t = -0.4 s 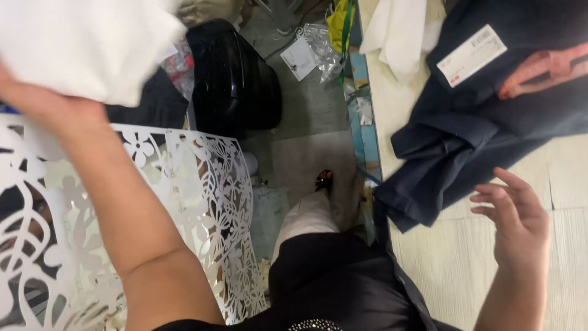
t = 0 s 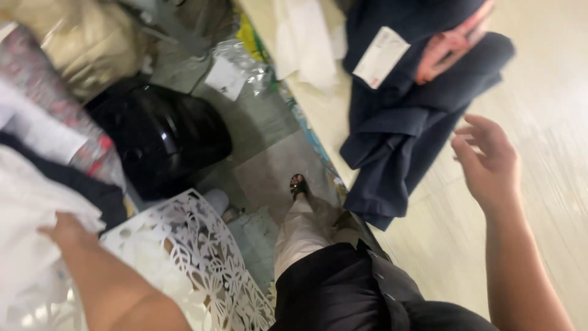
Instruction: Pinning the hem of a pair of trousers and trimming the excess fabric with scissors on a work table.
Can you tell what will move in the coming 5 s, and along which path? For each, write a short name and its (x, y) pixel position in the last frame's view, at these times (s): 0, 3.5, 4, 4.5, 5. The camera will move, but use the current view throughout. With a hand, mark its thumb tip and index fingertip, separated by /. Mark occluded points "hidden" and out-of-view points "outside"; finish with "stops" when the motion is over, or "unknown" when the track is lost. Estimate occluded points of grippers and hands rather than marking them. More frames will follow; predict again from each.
navy blue trousers: (409, 101) (521, 180) (514, 207) outside (553, 212)
right hand: (455, 140)/(463, 120) (461, 226)/(466, 230) outside outside (536, 330)/(535, 326)

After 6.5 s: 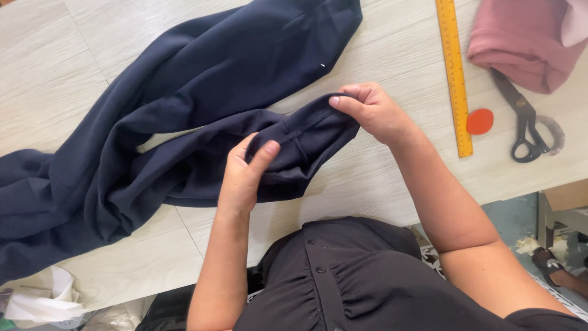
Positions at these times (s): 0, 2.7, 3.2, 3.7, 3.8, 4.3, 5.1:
navy blue trousers: (170, 147) hidden (336, 253) (370, 182) (343, 172) (137, 223) (153, 208)

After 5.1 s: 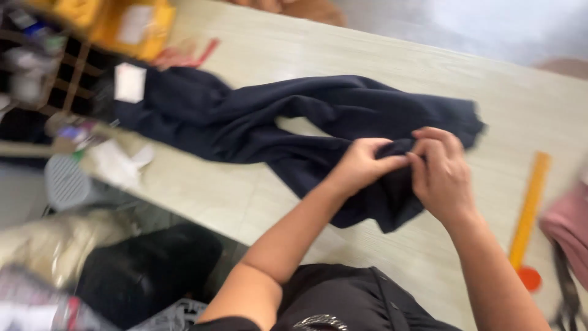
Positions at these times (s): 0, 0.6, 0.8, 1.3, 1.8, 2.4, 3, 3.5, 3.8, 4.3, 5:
navy blue trousers: (289, 138) (284, 124) (300, 118) (311, 120) (314, 125) (319, 124) (305, 119) (313, 123) (310, 124) (319, 122) (309, 124)
left hand: (405, 158)/(401, 146) (375, 138)/(379, 130) (364, 141)/(363, 127) (379, 151)/(389, 160) (392, 162)/(393, 161) (397, 162)/(395, 162) (362, 138)/(361, 142) (392, 159)/(389, 152) (386, 159)/(386, 153) (396, 157)/(396, 152) (393, 159)/(393, 158)
right hand: (410, 150)/(417, 153) (396, 156)/(392, 143) (411, 152)/(415, 142) (410, 186)/(417, 179) (407, 158)/(408, 157) (413, 164)/(416, 162) (465, 156)/(469, 159) (397, 158)/(402, 161) (450, 149)/(444, 154) (415, 157)/(417, 154) (442, 157)/(439, 161)

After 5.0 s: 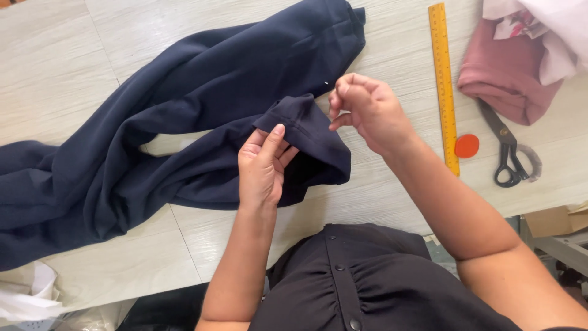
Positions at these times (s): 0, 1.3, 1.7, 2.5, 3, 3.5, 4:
navy blue trousers: (161, 158) (131, 156) (152, 162) (178, 154) (172, 157) stops
left hand: (284, 128)/(283, 125) (304, 109)/(296, 111) (309, 118)/(303, 111) (302, 126)/(299, 118) (307, 127)/(300, 111) (313, 167)/(306, 146) (294, 147)/(289, 128)
right hand: (330, 95)/(330, 100) (306, 111)/(312, 105) (329, 99)/(327, 101) (360, 88)/(361, 94) (309, 114)/(306, 116) (349, 69)/(350, 72) (310, 143)/(311, 140)

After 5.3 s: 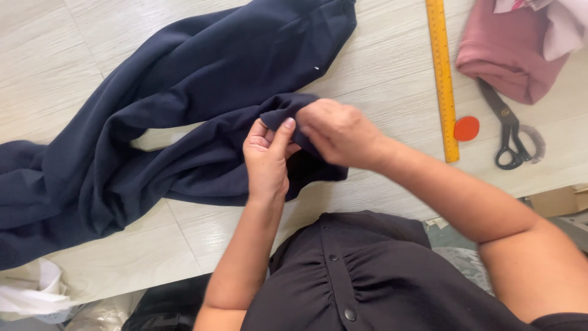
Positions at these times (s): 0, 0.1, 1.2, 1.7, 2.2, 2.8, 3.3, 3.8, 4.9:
navy blue trousers: (156, 154) (150, 153) (155, 149) (162, 145) (164, 148) (163, 148) (169, 142) (171, 142) (171, 137)
left hand: (284, 117)/(274, 116) (236, 112)/(226, 114) (279, 117)/(287, 118) (295, 118)/(300, 115) (295, 125)/(298, 123) (293, 124)/(299, 123) (299, 124)/(304, 126) (294, 119)/(305, 118) (315, 128)/(313, 120)
right hand: (308, 126)/(308, 127) (348, 125)/(349, 124) (318, 80)/(326, 97) (313, 104)/(314, 97) (333, 90)/(330, 93) (357, 65)/(356, 80) (315, 112)/(324, 116) (320, 115)/(321, 109) (312, 115)/(314, 113)

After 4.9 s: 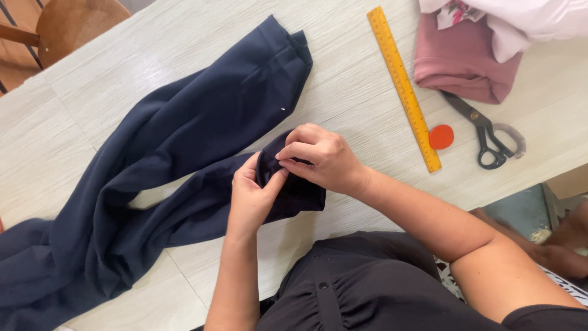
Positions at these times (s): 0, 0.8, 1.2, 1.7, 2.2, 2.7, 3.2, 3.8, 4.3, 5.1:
navy blue trousers: (152, 204) (217, 153) (217, 154) (165, 187) (157, 189) (158, 186) (174, 178) (171, 179) (135, 195) (141, 195)
left hand: (288, 168)/(285, 160) (278, 140)/(281, 143) (286, 136)/(286, 144) (281, 137)/(284, 143) (287, 145)/(286, 148) (277, 147)/(275, 152) (274, 143)/(271, 148) (253, 148)/(251, 149) (286, 171)/(280, 171) (273, 159)/(267, 155)
right hand: (280, 158)/(283, 156) (289, 144)/(286, 134) (292, 142)/(290, 132) (288, 142)/(289, 128) (282, 142)/(286, 139) (279, 133)/(283, 133) (276, 141)/(282, 141) (292, 140)/(294, 121) (213, 122)/(203, 107) (276, 142)/(274, 142)

